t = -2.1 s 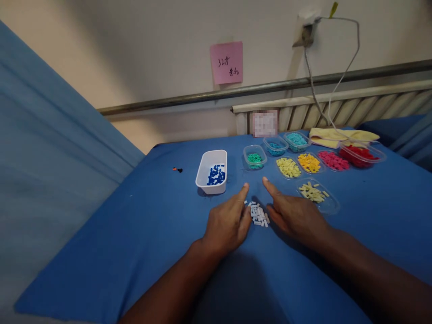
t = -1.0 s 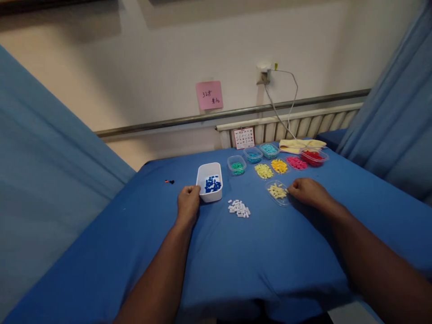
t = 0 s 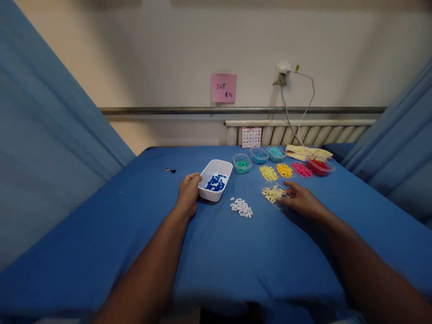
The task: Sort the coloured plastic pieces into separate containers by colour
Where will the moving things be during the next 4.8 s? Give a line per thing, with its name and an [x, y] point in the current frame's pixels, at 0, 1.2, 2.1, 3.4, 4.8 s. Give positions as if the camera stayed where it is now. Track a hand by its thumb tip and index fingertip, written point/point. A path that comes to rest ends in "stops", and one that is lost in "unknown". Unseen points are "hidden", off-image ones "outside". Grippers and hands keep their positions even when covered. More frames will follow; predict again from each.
clear plastic lid: [275, 195] [274, 196] [273, 195] hidden [262, 188]
left hand: [202, 177]/[201, 175] [205, 185]/[207, 175] [206, 185]/[207, 175] [207, 188]/[212, 172] [209, 183]/[212, 171]
right hand: [278, 198]/[280, 182] [293, 186]/[290, 178] [281, 185]/[277, 172] unknown

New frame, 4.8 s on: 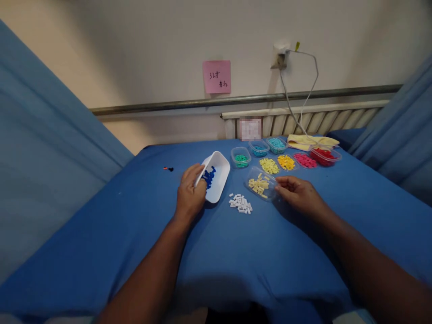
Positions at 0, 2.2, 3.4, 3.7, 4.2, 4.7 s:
white plastic tub: [214, 176] [190, 154] stops
clear plastic lid: [261, 184] [200, 194] [174, 187] stops
clear plastic container: [241, 157] [241, 157] [238, 174] [237, 181] [238, 181] [181, 184]
right hand: [273, 188]/[273, 183] [208, 196]/[210, 188] [249, 173]/[253, 176] [252, 192]/[254, 193] [252, 196]/[254, 198] [260, 188]/[258, 184]

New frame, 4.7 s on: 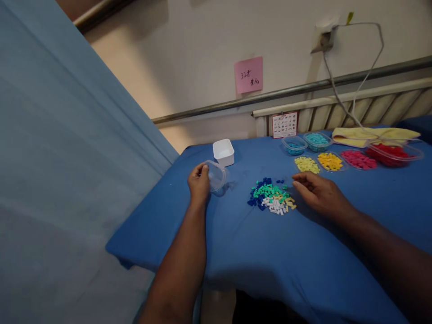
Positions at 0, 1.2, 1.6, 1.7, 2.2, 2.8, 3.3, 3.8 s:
clear plastic container: [216, 176] [250, 149] stops
clear plastic lid: [307, 166] [307, 166] [307, 159] [303, 161] [287, 157] hidden hidden hidden
clear plastic lid: [330, 162] [330, 162] [328, 156] [324, 157] [304, 165] [316, 161] [317, 162] [313, 163]
left hand: [207, 165]/[208, 163] [277, 156]/[277, 151] [317, 169]/[302, 151] [306, 172]/[296, 146] [282, 166]/[286, 158] [289, 165]/[302, 149] [288, 171]/[297, 167] [297, 176]/[297, 165]
right hand: [294, 185]/[292, 180] [330, 164]/[339, 161] [328, 163]/[335, 164] [323, 167]/[329, 168] [318, 175]/[312, 173] [330, 157]/[326, 150] [327, 162]/[326, 166] [321, 163]/[321, 168]

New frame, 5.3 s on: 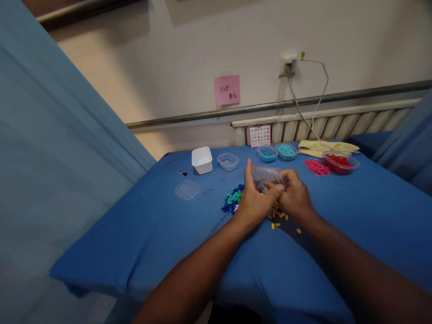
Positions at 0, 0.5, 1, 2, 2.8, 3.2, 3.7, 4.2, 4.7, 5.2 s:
clear plastic lid: [267, 176] [258, 183] [227, 172] [192, 186] [187, 179] [180, 184] [171, 190] stops
clear plastic container: [340, 163] [340, 163] [340, 163] [340, 163] [340, 163] [335, 160] [283, 180] [255, 182] [224, 188] [260, 168]
left hand: [281, 185]/[249, 161] [279, 191]/[250, 166] [238, 169]/[222, 155] [197, 190]/[191, 180] [191, 177]/[184, 171] [193, 180]/[190, 178] [200, 184]/[200, 177] [208, 191]/[210, 183] [213, 190]/[213, 179] [212, 187]/[217, 183]
right hand: [267, 183]/[276, 182] [263, 193]/[259, 180] [254, 210]/[249, 185] [261, 199]/[252, 191] [315, 158]/[317, 153] [343, 155]/[345, 155] [296, 184]/[304, 185] [273, 195]/[276, 197] [239, 200]/[245, 200] [268, 168]/[274, 172]

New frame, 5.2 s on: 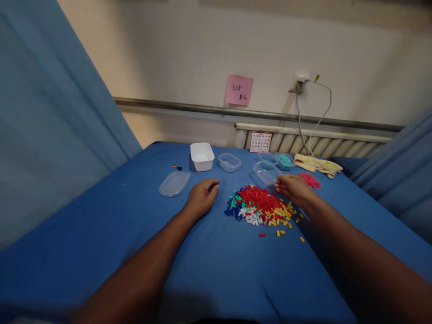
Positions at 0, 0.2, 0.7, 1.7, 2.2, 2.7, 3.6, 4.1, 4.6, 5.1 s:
clear plastic container: [267, 173] [256, 165] stops
clear plastic lid: [309, 180] [309, 180] [307, 176] [274, 181] [210, 186] [175, 182] [182, 178] stops
clear plastic container: [267, 159] [267, 159] [267, 159] [267, 159] [267, 159] [267, 159] [274, 166] [273, 183] [250, 178] [268, 179]
clear plastic container: [284, 161] [284, 161] [284, 161] [284, 161] [284, 161] [284, 161] [283, 162] [288, 193] [248, 207] [259, 200]
left hand: [216, 186]/[220, 183] [216, 186]/[219, 184] [219, 188]/[221, 185] [219, 190]/[222, 186] [204, 175]/[201, 166] [164, 170]/[155, 162] [186, 184]/[182, 176] stops
right hand: [274, 174]/[278, 179] [265, 169]/[269, 171] [302, 180]/[313, 178] [290, 187]/[282, 176] [221, 191]/[220, 194] [264, 163]/[264, 163] [286, 169]/[283, 170] [291, 187]/[288, 189] [259, 192]/[261, 194] [271, 191]/[268, 190]

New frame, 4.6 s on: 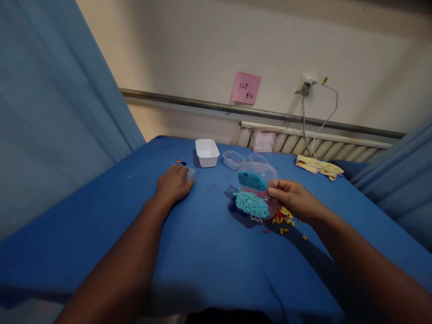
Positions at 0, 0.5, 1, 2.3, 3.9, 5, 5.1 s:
clear plastic lid: [187, 173] [188, 172] [188, 172] [176, 176] stops
clear plastic container: [257, 176] [273, 177] [309, 158] [301, 168] stops
clear plastic container: [254, 203] [264, 197] [288, 172] [282, 165] stops
pile of coloured plastic pieces: [270, 214] [270, 214] [270, 214] [270, 214] [295, 209] [297, 218] [296, 219]
left hand: [192, 178]/[188, 170] [192, 178]/[188, 171] [194, 177]/[188, 172] [230, 194]/[229, 181] [254, 210]/[258, 184] [252, 198]/[244, 182] [256, 215]/[243, 187]
right hand: [266, 189]/[267, 191] [277, 189]/[272, 188] [305, 169]/[304, 168] [278, 177]/[275, 173] [274, 213]/[262, 191] [266, 202]/[256, 181] [263, 202]/[255, 177]

